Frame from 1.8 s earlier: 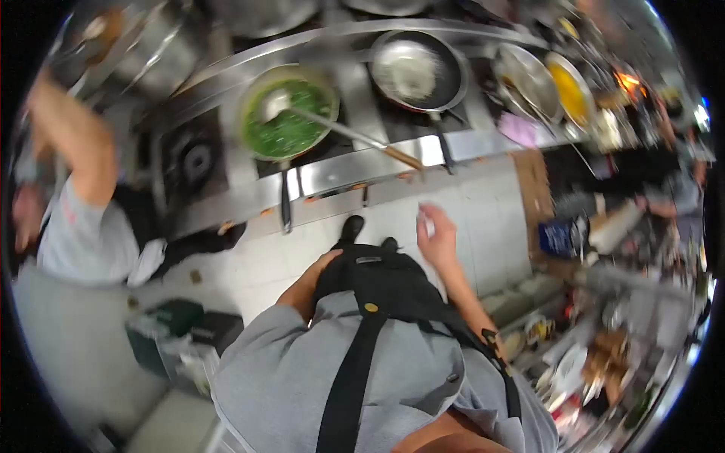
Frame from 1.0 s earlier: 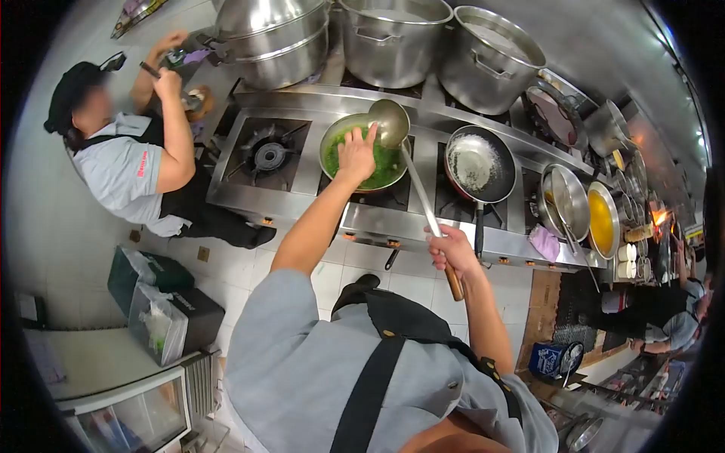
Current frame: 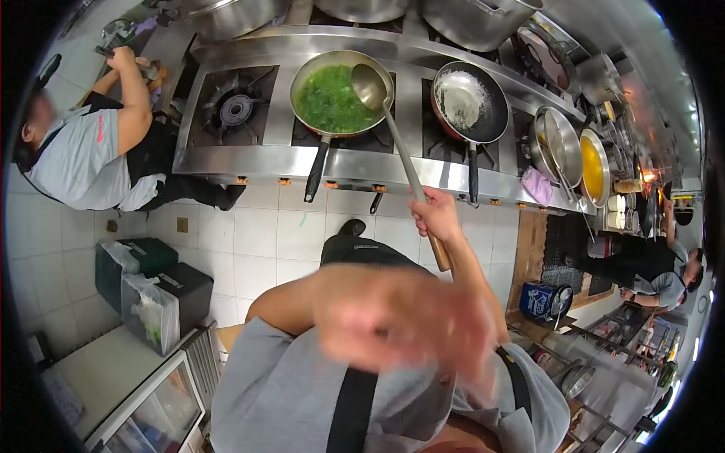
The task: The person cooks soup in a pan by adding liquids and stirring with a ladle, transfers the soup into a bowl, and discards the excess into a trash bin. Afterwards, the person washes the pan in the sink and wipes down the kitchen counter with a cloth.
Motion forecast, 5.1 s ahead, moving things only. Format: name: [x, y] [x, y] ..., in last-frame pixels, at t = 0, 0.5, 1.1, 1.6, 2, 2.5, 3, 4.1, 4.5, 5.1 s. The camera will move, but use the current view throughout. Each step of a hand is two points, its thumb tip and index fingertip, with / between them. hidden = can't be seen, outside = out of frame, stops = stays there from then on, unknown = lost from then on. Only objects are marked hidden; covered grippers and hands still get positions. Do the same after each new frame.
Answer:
long steel ladle with wooden grip: [404, 156] [394, 116] [354, 130] [373, 94] [391, 108] [360, 128] [364, 109] [383, 117] [394, 148] [392, 144]
left hand: [424, 365]/[470, 364] [343, 229]/[333, 226] [325, 188]/[331, 187] [326, 187]/[332, 187] [332, 189]/[336, 190] [322, 186]/[331, 185] [321, 185]/[327, 185] [364, 156]/[402, 110] [379, 316]/[463, 348] [344, 229]/[364, 206]
right hand: [410, 203]/[408, 196] [413, 149]/[415, 138] [384, 170]/[376, 168] [418, 138]/[416, 118] [433, 144]/[434, 150] [378, 183]/[381, 177] [386, 151]/[385, 145] [390, 185]/[389, 176] [390, 198]/[388, 188] [397, 197]/[396, 186]

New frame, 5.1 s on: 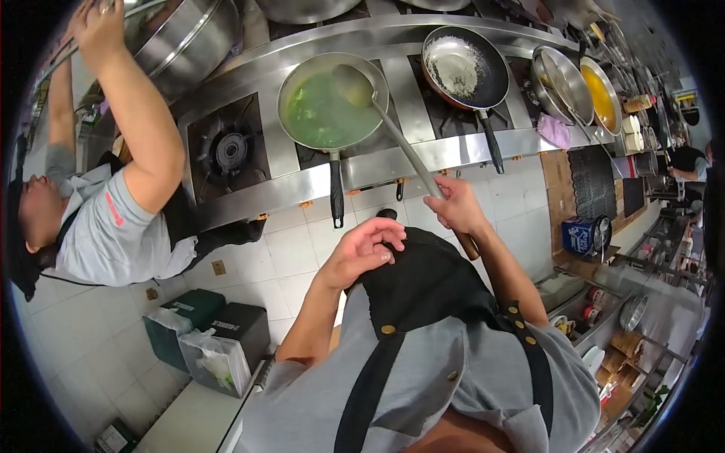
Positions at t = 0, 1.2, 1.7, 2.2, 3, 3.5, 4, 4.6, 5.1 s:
frying pan with pale interior and black handle: [333, 103] [333, 103] [340, 107] [449, 103] [611, 317] [617, 350] [617, 340] [621, 322] [618, 330]
long steel ladle with wooden grip: [408, 152] [388, 150] [404, 144] [538, 181] [608, 349] [619, 362] [621, 377] [599, 376] [605, 380]
left hand: [388, 260]/[400, 230] [331, 215]/[343, 218] [362, 185]/[353, 192] [443, 231]/[434, 227] [592, 331]/[591, 327] [614, 338]/[615, 333] [621, 332]/[621, 328] [624, 322]/[625, 319] [621, 327]/[622, 324]
right hand: [428, 201]/[423, 189] [405, 180]/[403, 182] [434, 201]/[433, 184] [530, 245]/[532, 230] [595, 366]/[594, 358] [612, 374]/[610, 368] [618, 385]/[617, 378] [597, 373]/[595, 372] [601, 382]/[599, 379]

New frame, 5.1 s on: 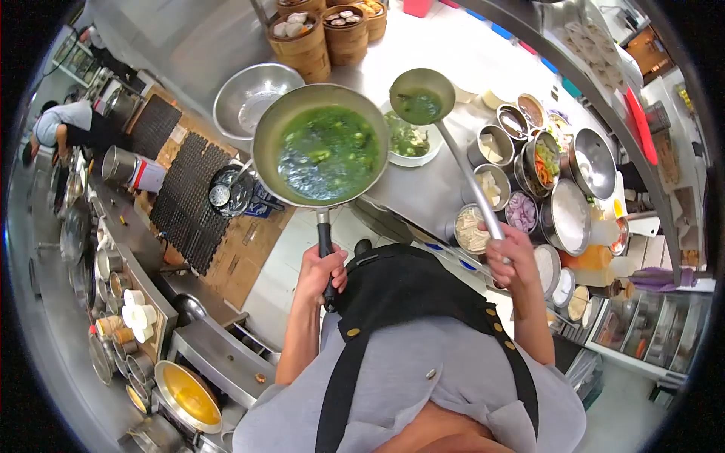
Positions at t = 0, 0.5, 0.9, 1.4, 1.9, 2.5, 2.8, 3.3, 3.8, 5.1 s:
frying pan with pale interior and black handle: [321, 146] [348, 135] [357, 123] [356, 124] [347, 123] [312, 138] [316, 134] [343, 107] [348, 112] [320, 128]
long steel ladle with wooden grip: [466, 169] [427, 177] [432, 172] [421, 199] [475, 175] [456, 177] [457, 162] [450, 185] [439, 188] [421, 186]
left hand: [345, 251]/[339, 257] [374, 243]/[367, 245] [384, 230]/[375, 233] [380, 229]/[370, 233] [355, 234]/[348, 239] [342, 240]/[336, 244] [346, 236]/[340, 241] [378, 213]/[371, 217] [375, 220]/[367, 223] [355, 230]/[347, 233]
right hand: [494, 244]/[482, 227] [463, 255]/[462, 231] [468, 233]/[458, 218] [480, 255]/[456, 247] [515, 242]/[492, 227] [467, 229]/[470, 215] [476, 243]/[482, 217] [481, 249]/[471, 232] [485, 263]/[471, 242] [487, 250]/[462, 237]

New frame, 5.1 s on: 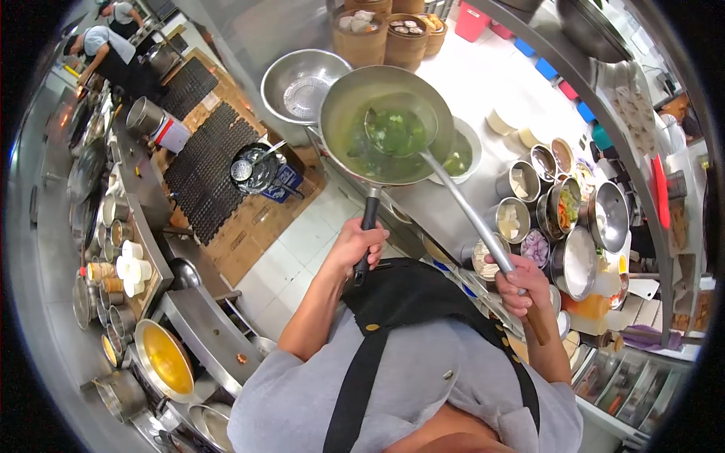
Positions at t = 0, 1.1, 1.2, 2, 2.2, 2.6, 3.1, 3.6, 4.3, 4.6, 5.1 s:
frying pan with pale interior and black handle: [386, 127] [379, 126] [387, 124] [409, 128] [407, 129] [379, 126] [366, 125] [396, 120] [416, 119] [397, 121] [367, 117]
long steel ladle with wooden grip: [462, 204] [469, 199] [460, 193] [447, 210] [469, 198] [503, 198] [486, 203] [477, 191] [457, 217] [466, 207] [489, 195]
left hand: [387, 232]/[379, 233] [380, 231]/[373, 231] [384, 232]/[377, 232] [399, 236]/[390, 238] [397, 234]/[390, 236] [375, 235]/[367, 236] [368, 233]/[361, 236] [391, 230]/[384, 232] [409, 226]/[402, 227] [394, 226]/[385, 228] [369, 225]/[363, 226]
right hand: [511, 275]/[489, 259] [488, 270]/[492, 242] [483, 255]/[488, 232] [490, 268]/[470, 255] [513, 271]/[492, 252] [516, 264]/[507, 244] [484, 270]/[495, 248] [491, 253]/[499, 231] [488, 284]/[474, 264] [500, 272]/[482, 256] [501, 262]/[493, 242]

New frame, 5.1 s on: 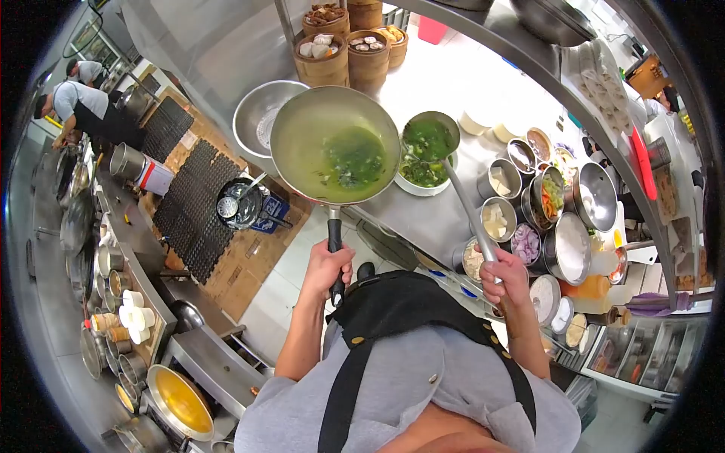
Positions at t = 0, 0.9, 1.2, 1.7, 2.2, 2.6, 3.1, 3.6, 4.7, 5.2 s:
frying pan with pale interior and black handle: [335, 146] [339, 147] [347, 146] [329, 160] [319, 166] [347, 153] [412, 159] [545, 298] [587, 443] [599, 446]
long steel ladle with wooden grip: [467, 204] [487, 204] [483, 207] [405, 219] [409, 205] [422, 208] [479, 222] [549, 346] outside outside
left hand: [353, 252]/[348, 253] [355, 252]/[349, 257] [356, 255]/[351, 258] [343, 271]/[342, 275] [346, 282]/[342, 286] [363, 274]/[356, 275] [375, 276]/[367, 275] [444, 378]/[439, 375] [567, 441]/[567, 439] [582, 445]/[583, 444]
right hand: [488, 267]/[477, 249] [500, 265]/[490, 247] [502, 278]/[489, 253] [441, 279]/[441, 250] [445, 267]/[444, 234] [473, 264]/[467, 233] [507, 291]/[511, 258] [528, 414]/[545, 393] outside outside

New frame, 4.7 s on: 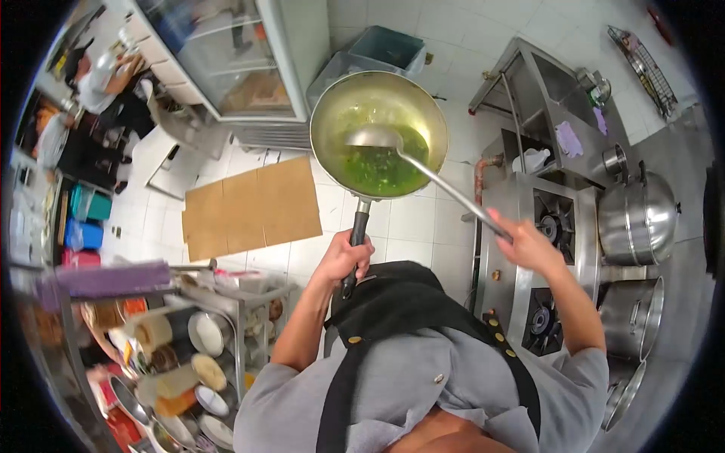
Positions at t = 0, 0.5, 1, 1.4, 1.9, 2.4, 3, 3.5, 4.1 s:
frying pan with pale interior and black handle: [378, 135] [417, 11] outside outside outside outside outside outside [542, 19]
long steel ladle with wooden grip: [444, 186] [444, 38] [419, 8] [418, 10] [417, 5] [418, 13] [422, 18] [430, 21] [544, 39]
left hand: [372, 249]/[367, 249] [406, 79]/[403, 78] [392, 29]/[390, 32] [390, 25]/[385, 26] [396, 28]/[391, 30] [393, 24]/[389, 26] [402, 24]/[399, 26] [402, 20]/[396, 20] [521, 36]/[518, 35]
right hand: [502, 241]/[489, 208] [486, 70]/[475, 50] [447, 33]/[442, 23] [440, 30]/[435, 23] [434, 22]/[429, 19] [443, 29]/[434, 22] [434, 29]/[430, 29] [450, 36]/[444, 32] [545, 50]/[541, 53]

